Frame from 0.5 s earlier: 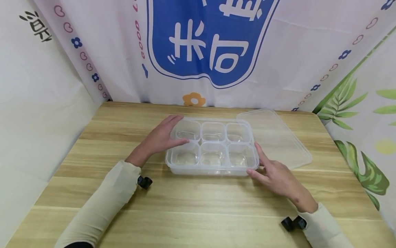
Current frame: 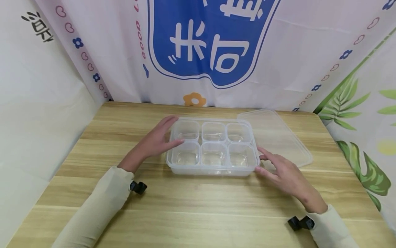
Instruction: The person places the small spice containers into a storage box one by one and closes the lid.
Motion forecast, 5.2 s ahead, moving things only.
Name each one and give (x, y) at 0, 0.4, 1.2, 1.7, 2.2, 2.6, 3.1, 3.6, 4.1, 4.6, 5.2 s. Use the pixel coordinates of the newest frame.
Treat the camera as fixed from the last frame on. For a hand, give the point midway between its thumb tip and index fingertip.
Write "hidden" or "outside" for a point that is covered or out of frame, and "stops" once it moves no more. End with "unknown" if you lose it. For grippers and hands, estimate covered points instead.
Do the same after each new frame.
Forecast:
translucent plastic box lid: (275, 138) (275, 138) (275, 138) (276, 135) (278, 123) (289, 116) (288, 115) (260, 104) (240, 89) (230, 81) (226, 96)
left hand: (176, 129) (170, 140) (169, 148) (169, 148) (169, 148) (168, 148) (166, 140) (167, 116) (175, 95) (182, 80) (175, 88)
right hand: (251, 157) (259, 162) (262, 167) (269, 159) (287, 137) (311, 119) (318, 112) (296, 102) (279, 84) (274, 73) (271, 73)

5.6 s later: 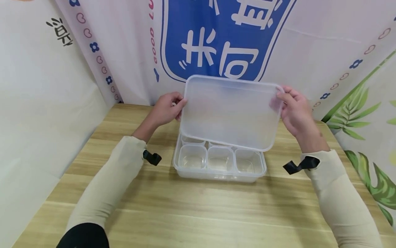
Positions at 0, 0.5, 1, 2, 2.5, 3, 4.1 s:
translucent plastic box lid: (231, 113) (222, 132) (220, 144) (220, 146) (220, 148) (219, 148) hidden
left hand: (181, 103) (175, 119) (174, 126) (177, 129) (190, 127) unknown
right hand: (270, 91) (260, 113) (252, 124) (250, 128) (241, 132) (223, 151) unknown

